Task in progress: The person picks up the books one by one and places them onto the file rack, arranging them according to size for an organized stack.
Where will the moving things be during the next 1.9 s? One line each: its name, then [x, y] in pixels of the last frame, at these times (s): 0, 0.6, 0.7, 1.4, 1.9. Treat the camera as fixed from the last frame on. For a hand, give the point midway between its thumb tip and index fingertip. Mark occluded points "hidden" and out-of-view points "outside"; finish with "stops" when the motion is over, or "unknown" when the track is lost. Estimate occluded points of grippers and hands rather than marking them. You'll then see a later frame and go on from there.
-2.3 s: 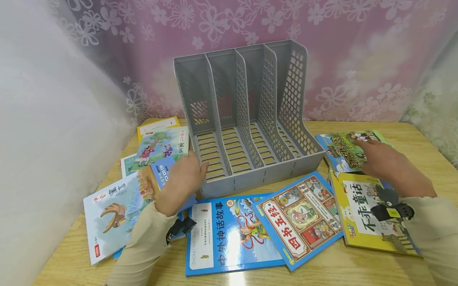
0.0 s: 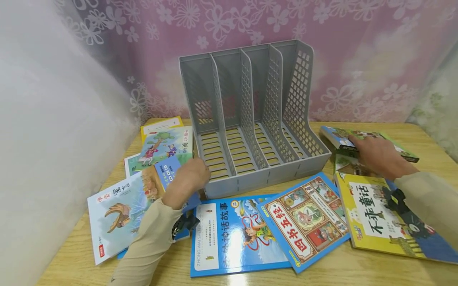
small thick green book: [366, 141] [348, 112] [349, 114] [344, 93] [348, 85]
right hand: [356, 146] [364, 123] [363, 118] [353, 94] [353, 83]

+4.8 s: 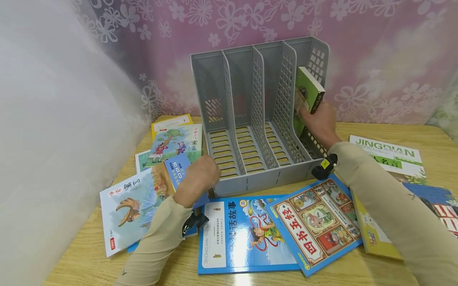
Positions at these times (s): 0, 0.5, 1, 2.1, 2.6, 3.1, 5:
yellow storybook: [406, 220] [406, 220] [406, 220] [412, 219] [407, 206] [405, 192] [398, 142]
right hand: [311, 114] [313, 123] [339, 144] [411, 235] [413, 212] [426, 204] [405, 159]

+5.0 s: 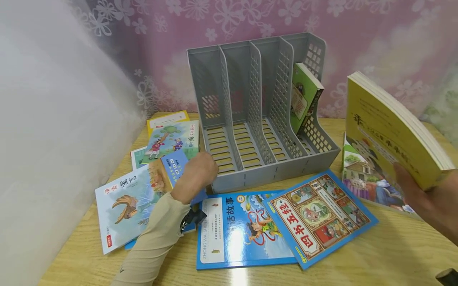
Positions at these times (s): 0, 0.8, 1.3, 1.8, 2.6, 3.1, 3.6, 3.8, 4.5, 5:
yellow storybook: [392, 137] [375, 113] [355, 108] [334, 102] [299, 98] [285, 102] [280, 104] stops
right hand: [399, 153] [376, 132] [356, 126] [331, 114] [299, 102] [286, 107] [283, 109] [280, 115] [285, 116] [287, 116]

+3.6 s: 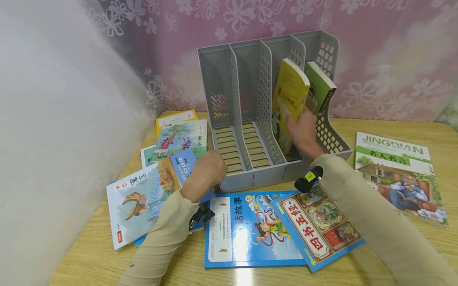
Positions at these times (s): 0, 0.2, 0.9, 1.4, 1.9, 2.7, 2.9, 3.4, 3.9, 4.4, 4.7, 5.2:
blue book with red and cream illustrated cover: [327, 220] [327, 220] [327, 220] [327, 220] [327, 220] [327, 220] [327, 220] [331, 218] [331, 214] [328, 203] [324, 198] [319, 185]
right hand: [293, 109] [290, 115] [295, 116] [297, 116] [303, 120] [337, 181] [333, 193] [343, 225] [332, 215] [331, 204] [341, 205] [339, 193]

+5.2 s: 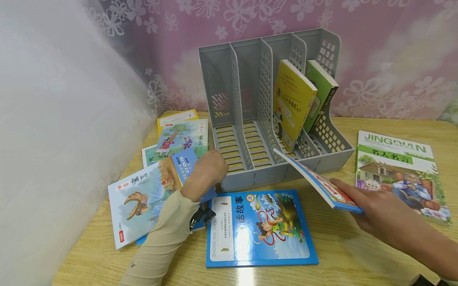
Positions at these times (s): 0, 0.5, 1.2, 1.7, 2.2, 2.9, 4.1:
blue book with red and cream illustrated cover: [321, 184] [330, 162] [351, 116] [318, 104] [296, 101] [286, 114] [295, 111]
right hand: [340, 192] [344, 171] [348, 129] [316, 114] [297, 106] [290, 115] [302, 126]

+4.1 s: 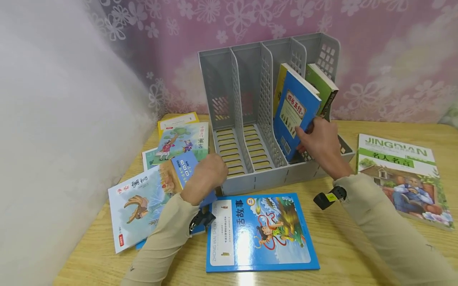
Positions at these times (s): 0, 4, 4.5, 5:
large white book with green band: [400, 176] [415, 129] [388, 127] [350, 122]
right hand: [302, 129] [440, 102] unknown

